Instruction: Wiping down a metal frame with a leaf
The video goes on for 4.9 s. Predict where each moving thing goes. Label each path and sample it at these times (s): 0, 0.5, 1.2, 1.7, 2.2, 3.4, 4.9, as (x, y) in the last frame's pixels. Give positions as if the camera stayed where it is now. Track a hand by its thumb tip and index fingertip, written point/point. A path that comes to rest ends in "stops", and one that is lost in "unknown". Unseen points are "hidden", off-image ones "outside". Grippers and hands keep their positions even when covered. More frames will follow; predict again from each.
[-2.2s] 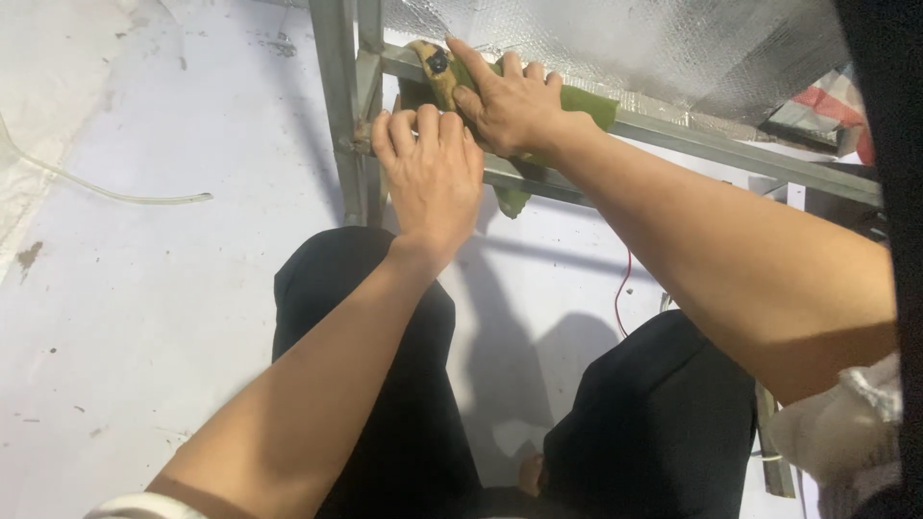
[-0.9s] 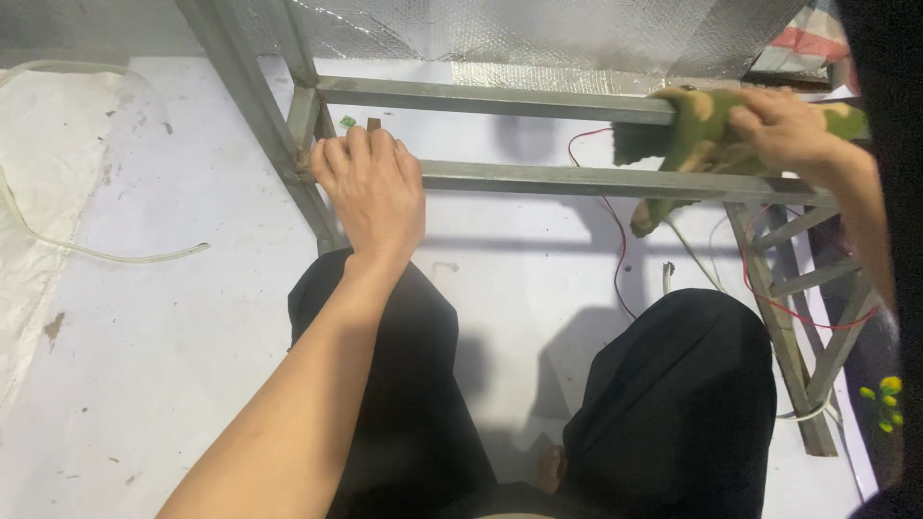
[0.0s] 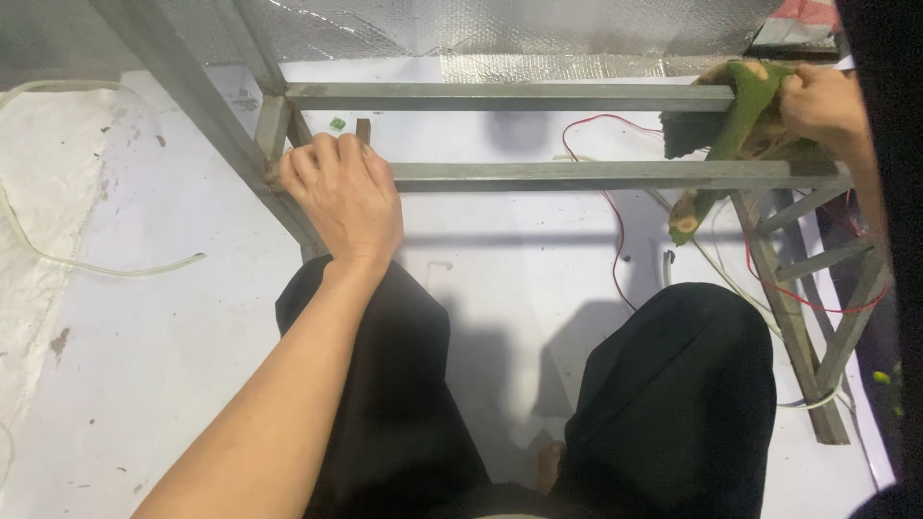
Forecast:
green and tan camouflage cloth: (757, 123) (690, 127) (554, 125) (445, 130) (374, 125) (484, 126) (702, 130)
right hand: (789, 80)/(785, 92) (710, 83)/(706, 89) (544, 88)/(539, 87) (418, 104)/(421, 88) (327, 117)/(298, 71) (487, 110)/(437, 86) (712, 84)/(705, 93)

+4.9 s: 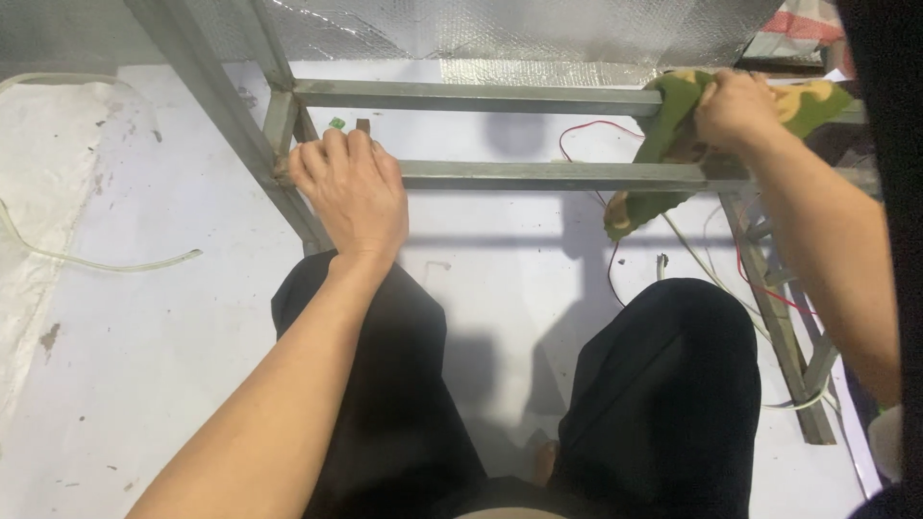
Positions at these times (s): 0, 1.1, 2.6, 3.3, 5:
green and tan camouflage cloth: (699, 133) (516, 129) (396, 119) (585, 131) hidden
right hand: (710, 88)/(702, 97) (492, 90)/(482, 91) (375, 112)/(350, 65) (571, 116)/(555, 76) unknown

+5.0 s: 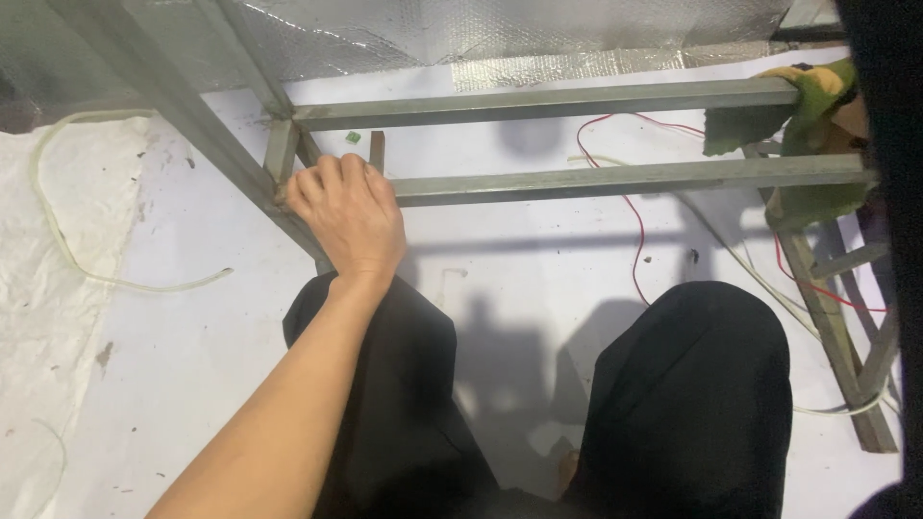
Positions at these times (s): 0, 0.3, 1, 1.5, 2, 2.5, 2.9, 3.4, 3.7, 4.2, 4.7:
green and tan camouflage cloth: hidden hidden (632, 129) (489, 179) (465, 180) (460, 188) (477, 193) (530, 191) (608, 187) (582, 190) (457, 190)

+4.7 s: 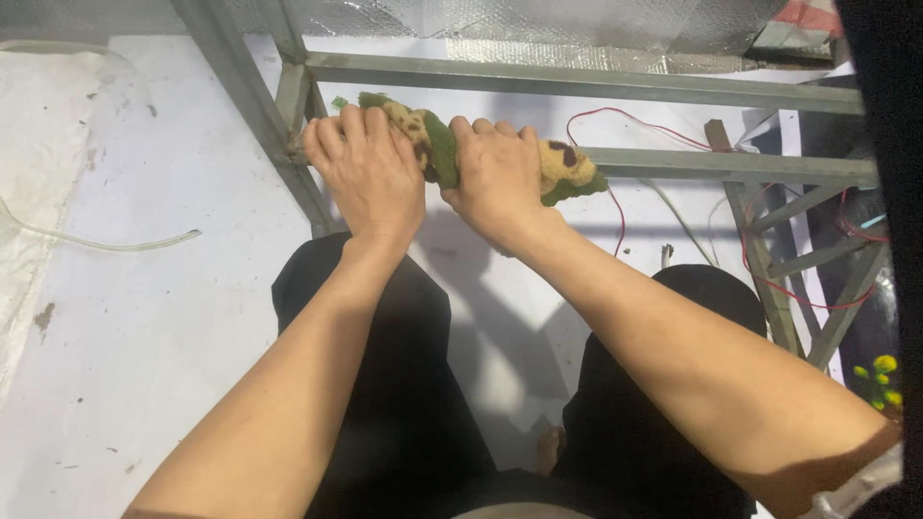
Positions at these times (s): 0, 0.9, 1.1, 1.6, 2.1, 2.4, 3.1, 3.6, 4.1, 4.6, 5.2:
green and tan camouflage cloth: (483, 154) (613, 180) (655, 191) (687, 186) (548, 173) (478, 163) (475, 161) (474, 186) (464, 191) (387, 170) (393, 171)
left hand: (392, 127)/(385, 140) (393, 124)/(389, 147) (393, 125)/(387, 148) (394, 126)/(387, 144) (391, 129)/(379, 134) (382, 130)/(377, 137) (417, 116)/(387, 132) (411, 128)/(397, 114) (416, 108)/(403, 96) (358, 107)/(341, 52) (429, 109)/(392, 106)
right hand: (452, 198)/(459, 146) (587, 200)/(590, 148) (633, 205)/(637, 155) (668, 203)/(672, 149) (524, 197)/(531, 141) (457, 192)/(466, 141) (463, 190)/(466, 138) (444, 205)/(453, 125) (435, 201)/(455, 123) (373, 181)/(370, 136) (387, 183)/(392, 158)

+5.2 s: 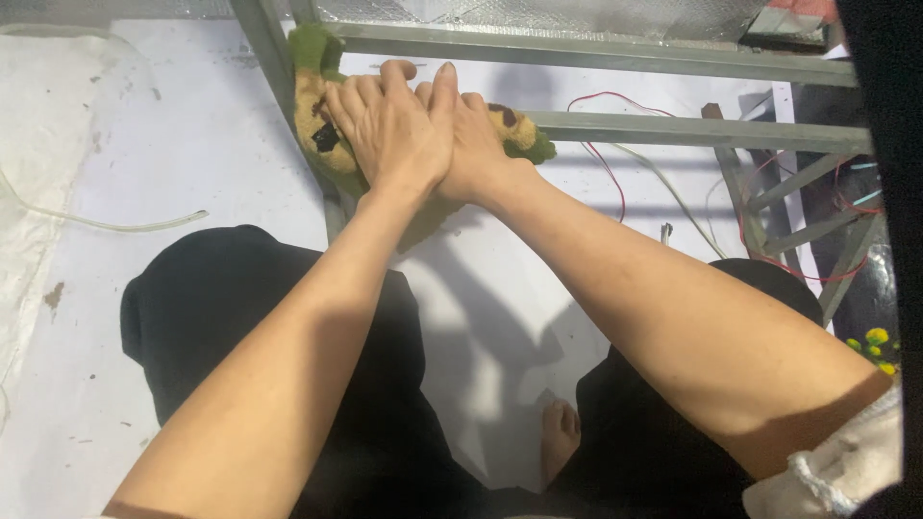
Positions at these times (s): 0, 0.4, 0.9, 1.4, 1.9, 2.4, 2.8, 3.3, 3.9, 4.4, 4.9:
green and tan camouflage cloth: (411, 137) (452, 138) (614, 153) (668, 152) (732, 147) (825, 171) (830, 184) (826, 177) (757, 164) (699, 167) (627, 151)
left hand: (449, 71)/(411, 71) (523, 77)/(475, 75) (544, 65)/(537, 55) (513, 87)/(494, 122) (514, 87)/(490, 117) (517, 84)/(492, 112) (517, 84)/(493, 112) (506, 84)/(494, 115) (507, 85)/(494, 115) (510, 86)/(495, 118) (509, 98)/(501, 97)
right hand: (405, 150)/(408, 126) (448, 145)/(454, 123) (608, 156)/(612, 117) (576, 155)/(588, 93) (662, 133)/(652, 112) (838, 111)/(821, 97) (878, 102)/(862, 122) (860, 114)/(874, 136) (782, 101)/(796, 124) (685, 101)/(695, 108) (571, 110)/(583, 99)

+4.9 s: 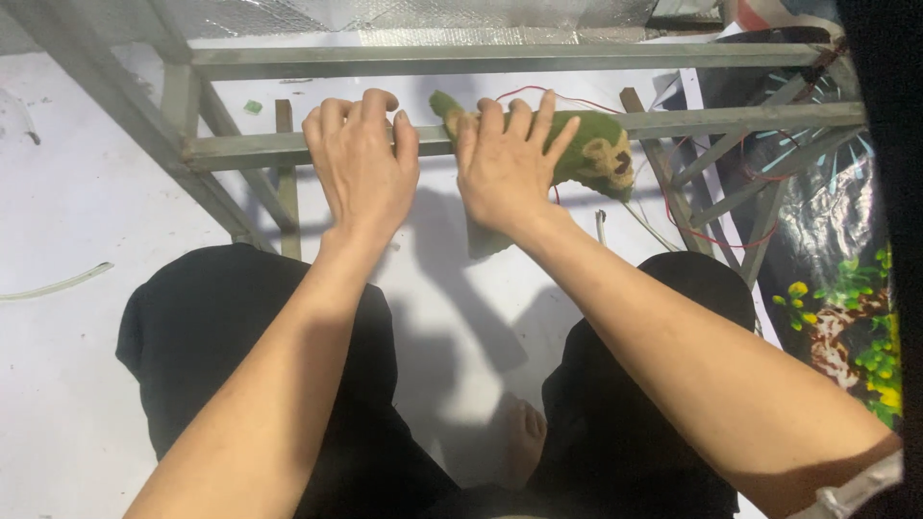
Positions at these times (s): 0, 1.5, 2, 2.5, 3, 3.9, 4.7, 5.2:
green and tan camouflage cloth: (534, 156) (360, 169) (364, 157) (483, 154) (622, 152) (650, 152) (713, 151) (697, 145)
left hand: (401, 117)/(393, 116) (164, 98)/(190, 93) (218, 81)/(255, 104) (360, 101)/(361, 96) (393, 120)/(372, 129) (409, 120)/(374, 132) stops
right hand: (469, 121)/(483, 107) (237, 197)/(215, 149) (256, 178)/(240, 114) (398, 161)/(388, 127) (552, 159)/(553, 131) (572, 162)/(574, 125) (674, 154)/(679, 130) (632, 153)/(638, 125)

